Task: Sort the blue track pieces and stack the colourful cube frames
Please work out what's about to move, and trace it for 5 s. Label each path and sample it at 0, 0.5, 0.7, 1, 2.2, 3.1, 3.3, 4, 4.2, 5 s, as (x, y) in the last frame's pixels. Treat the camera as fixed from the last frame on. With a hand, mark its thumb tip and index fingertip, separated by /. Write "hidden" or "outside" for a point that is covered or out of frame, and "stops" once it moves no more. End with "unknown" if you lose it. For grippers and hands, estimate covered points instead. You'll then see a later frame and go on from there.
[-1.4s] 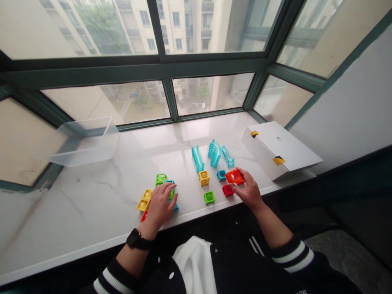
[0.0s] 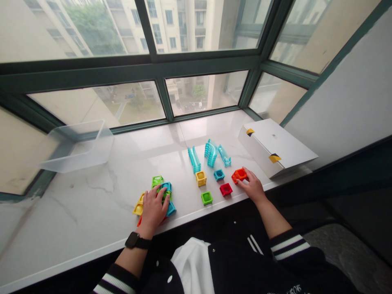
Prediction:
blue cube frame: (171, 209) (171, 209) (171, 209) (171, 209) (171, 209) (171, 209) (171, 209) (176, 206) (178, 200) (186, 193)
left hand: (168, 195)/(167, 189) (168, 195)/(167, 189) (168, 196)/(167, 189) (168, 195)/(167, 189) (168, 195)/(168, 188) (163, 195)/(167, 191) (164, 195)/(167, 192) (165, 195)/(168, 193) (167, 195)/(168, 193) (143, 193)/(149, 189)
right hand: (238, 179)/(242, 167) (238, 179)/(241, 166) (236, 180)/(241, 166) (235, 179)/(241, 166) (235, 179)/(241, 164) (185, 204)/(179, 202) (178, 211)/(171, 208) (183, 208)/(181, 207) (184, 203)/(183, 203) (193, 196)/(194, 195)

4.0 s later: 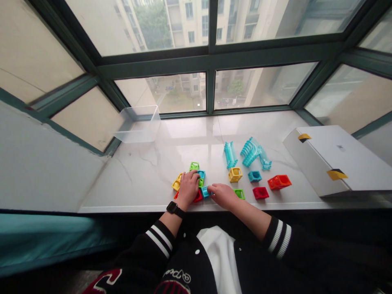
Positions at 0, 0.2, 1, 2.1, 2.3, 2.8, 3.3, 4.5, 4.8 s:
blue cube frame: (206, 192) (209, 188) (221, 182) (220, 190) (222, 187) (244, 183) (272, 173) (257, 171) (255, 173)
left hand: (198, 179)/(201, 178) (200, 180)/(201, 179) (185, 172)/(189, 170) (220, 198)/(213, 185) (220, 191)/(215, 183) (243, 187)/(236, 180) (256, 197)/(260, 183) (262, 194)/(262, 184) (261, 194)/(261, 185)
right hand: (212, 196)/(210, 195) (214, 192)/(213, 191) (228, 187)/(229, 186) (226, 191)/(221, 183) (225, 196)/(225, 179) (242, 189)/(244, 175) (269, 178)/(273, 166) (256, 176)/(255, 167) (257, 177)/(255, 169)

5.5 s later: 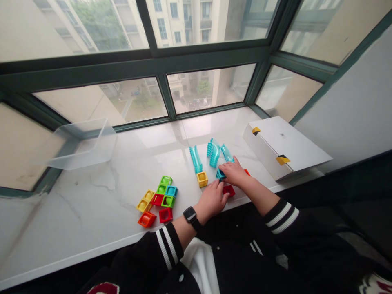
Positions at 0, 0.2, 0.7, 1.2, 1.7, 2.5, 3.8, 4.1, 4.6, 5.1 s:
red cube frame: (166, 215) (166, 215) (166, 215) (166, 215) (166, 215) (169, 217) (185, 203) stops
green cube frame: (166, 181) (166, 181) (166, 181) (166, 181) (166, 181) (166, 181) (174, 191) stops
cluster of colourful cube frames: (157, 200) (157, 200) (157, 200) (157, 200) (157, 200) (160, 200) (164, 207) (164, 206) (160, 206) (160, 206)
left hand: (229, 194)/(227, 185) (232, 195)/(228, 187) (211, 196)/(215, 198) (144, 197)/(149, 201) (154, 200)/(156, 195) (165, 199)/(164, 193) (170, 198)/(166, 205) (169, 198)/(167, 199) (181, 208)/(181, 203) (180, 203)/(183, 205)
right hand: (223, 178)/(221, 172) (223, 179)/(220, 172) (224, 180)/(220, 172) (225, 179)/(219, 169) (215, 175)/(213, 173) (175, 223)/(171, 219) (187, 208)/(193, 204) (188, 206)/(193, 202) (188, 210)/(189, 201) (189, 213)/(191, 189)

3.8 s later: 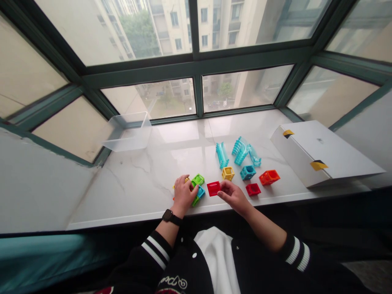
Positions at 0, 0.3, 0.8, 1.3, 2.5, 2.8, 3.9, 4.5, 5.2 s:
red cube frame: (214, 189) (215, 187) (213, 186) (216, 188) (247, 188) (264, 185) (259, 186) (256, 186) (255, 186)
left hand: (197, 185)/(193, 190) (196, 184)/(195, 185) (211, 191)/(211, 188) (211, 187)/(212, 190) (245, 188)/(242, 193) (250, 193)/(250, 186) (252, 194)/(250, 182) (250, 194)/(249, 185) (250, 194)/(248, 187)
right hand: (217, 193)/(220, 192) (218, 192)/(220, 190) (218, 194)/(218, 188) (218, 197)/(221, 177) (243, 195)/(253, 175) (258, 191)/(267, 175) (255, 191)/(260, 178) (253, 192)/(257, 178) (252, 191)/(257, 179)

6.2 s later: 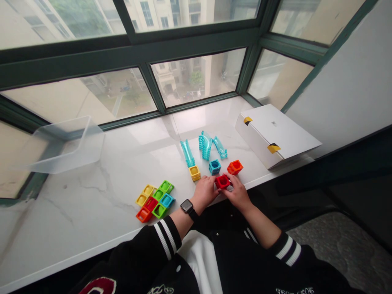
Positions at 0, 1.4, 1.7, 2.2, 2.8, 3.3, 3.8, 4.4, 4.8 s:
green cube frame: (167, 187) (167, 187) (167, 187) (169, 188) (172, 189) (174, 194) (170, 207) (182, 195) (184, 197)
left hand: (220, 190)/(218, 181) (152, 196)/(150, 187) (165, 197)/(163, 193) (166, 198)/(165, 198) (166, 196)/(166, 188) (170, 198)/(170, 192) (175, 207)/(172, 201) (175, 202)/(174, 190) (184, 204)/(181, 191)
right hand: (220, 188)/(223, 174) (217, 186)/(214, 177) (175, 196)/(169, 193) (175, 189)/(174, 190) (180, 192)/(178, 192) (179, 199)/(178, 198) (174, 215)/(169, 198) (185, 202)/(181, 186) (188, 204)/(184, 184)

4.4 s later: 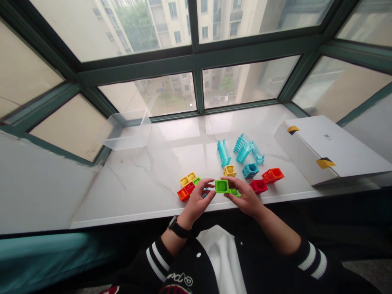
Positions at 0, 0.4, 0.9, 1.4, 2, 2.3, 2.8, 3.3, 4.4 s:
green cube frame: (222, 186) (223, 188) (238, 187) (239, 188) (235, 190) stops
left hand: (215, 192)/(213, 181) (221, 196)/(219, 183) (236, 196)/(235, 184) (231, 198)/(229, 188) (231, 198)/(228, 190) (231, 198)/(228, 190) (231, 198)/(228, 190) (231, 198)/(228, 190) (229, 197)/(226, 186)
right hand: (224, 193)/(222, 178) (227, 196)/(225, 177) (243, 194)/(237, 181) (243, 194)/(236, 183) (239, 195)/(233, 186) stops

